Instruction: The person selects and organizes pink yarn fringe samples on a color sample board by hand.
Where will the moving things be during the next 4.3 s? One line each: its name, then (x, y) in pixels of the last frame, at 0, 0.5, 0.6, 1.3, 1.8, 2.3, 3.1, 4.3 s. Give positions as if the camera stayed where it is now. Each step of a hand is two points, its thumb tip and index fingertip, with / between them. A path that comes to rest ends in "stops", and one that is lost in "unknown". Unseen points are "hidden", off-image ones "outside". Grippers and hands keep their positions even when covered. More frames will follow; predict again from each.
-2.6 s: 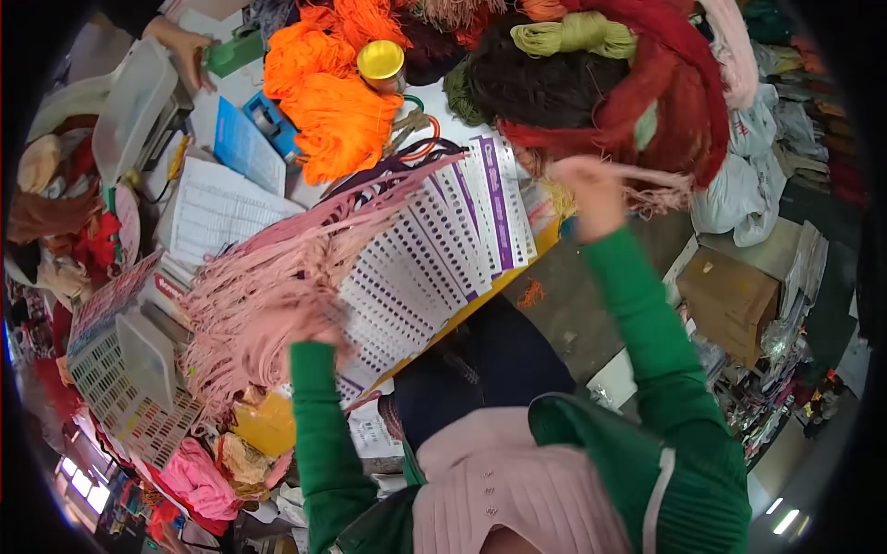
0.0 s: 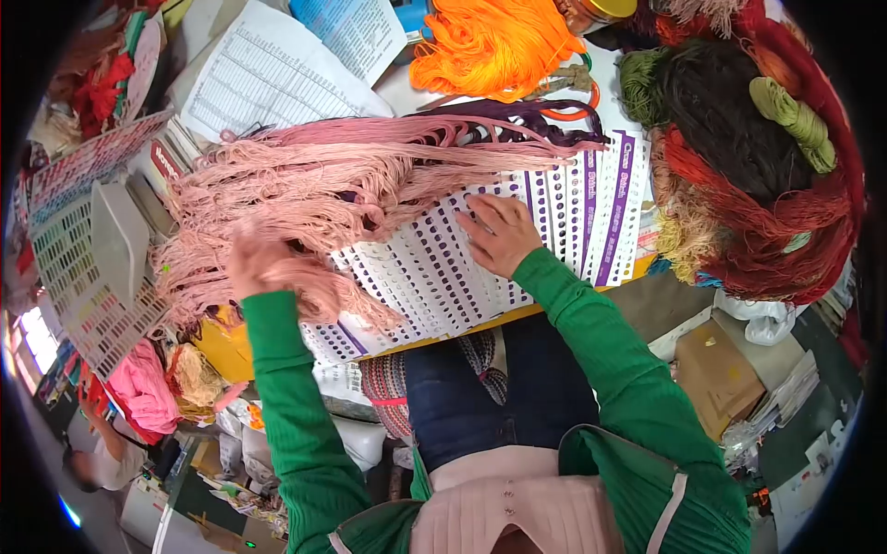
pink yarn bundle: (316, 287) (319, 283) (321, 284) (334, 248) (305, 374) (311, 523) outside outside
left hand: (261, 242)/(263, 223) (401, 268)/(403, 267) (400, 265)/(400, 261) (291, 190)/(297, 193) (324, 389)/(364, 370) (291, 538)/(367, 494) outside outside
right hand: (477, 245)/(463, 218) (421, 271)/(417, 257) (406, 266)/(404, 252) (415, 243)/(418, 230) (418, 264)/(421, 243) (374, 538)/(364, 530) outside outside

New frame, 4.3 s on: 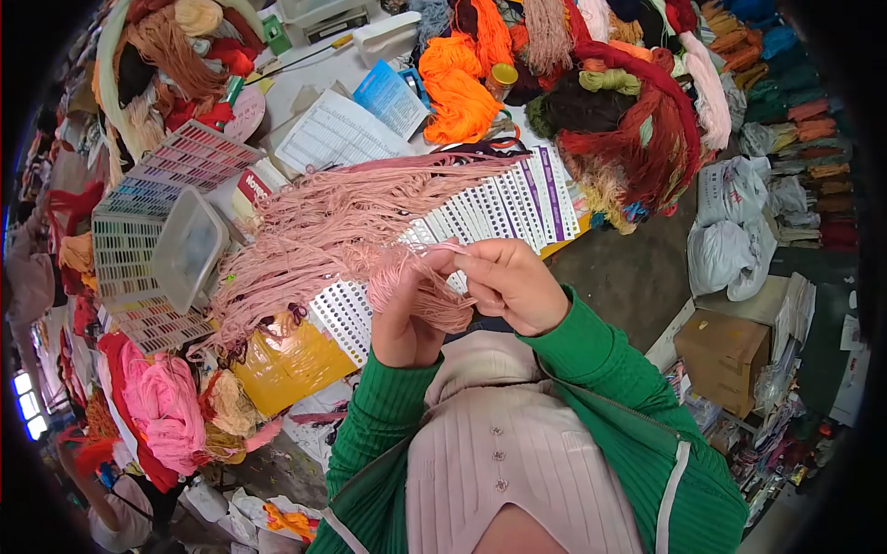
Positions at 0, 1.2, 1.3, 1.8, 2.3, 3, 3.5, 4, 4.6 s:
pink yarn bundle: (409, 287) (403, 241) (387, 255) (447, 187) (472, 184) (495, 163) (479, 189) (471, 159) (473, 204)
pink yarn strand: hidden (546, 184) (558, 186) (619, 169) (599, 173) (599, 175) (515, 167) (481, 168) hidden
left hand: (416, 275)/(441, 254) (321, 253)/(333, 232) (296, 266)/(305, 248) (490, 175)/(495, 181) (520, 173)/(517, 175) (511, 164)/(515, 163) (470, 162)/(467, 168) (465, 155)/(462, 158) (468, 196)/(490, 191)
right hand: (464, 276)/(442, 269) (631, 169)/(627, 171) (667, 171)/(666, 175) (558, 162)/(558, 159) (538, 165)/(538, 158) (531, 171)/(532, 160) (525, 173)/(527, 159) (528, 173)/(529, 156) (511, 199)/(505, 204)

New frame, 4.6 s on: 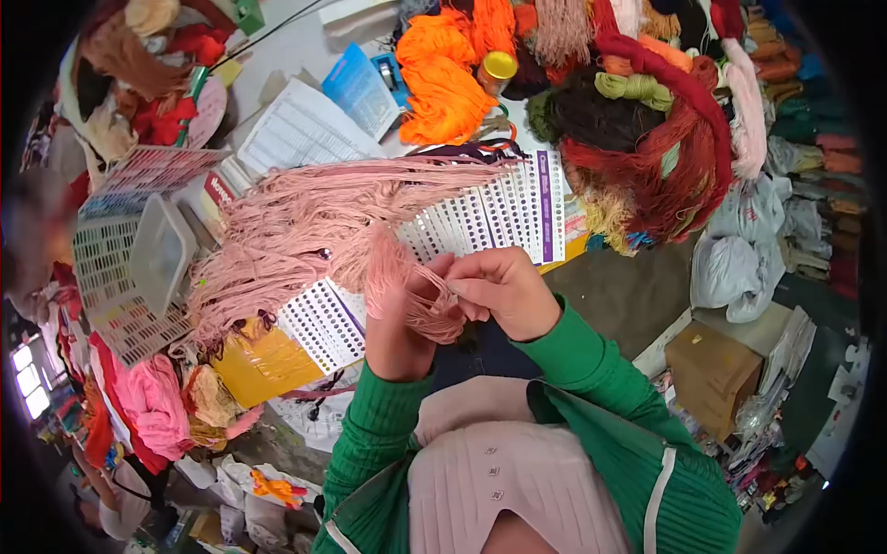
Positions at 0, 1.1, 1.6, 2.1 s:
pink yarn bundle: (409, 288) (298, 384) (344, 316) (303, 282)
pink yarn strand: hidden hidden (443, 305) (690, 197)
left hand: (399, 283)/(440, 260) (299, 374)/(337, 358) (271, 314)/(279, 326) (286, 260)/(295, 254)
right hand: (459, 286)/(450, 291) (363, 383)/(358, 382) (556, 284)/(550, 299) (702, 179)/(699, 173)

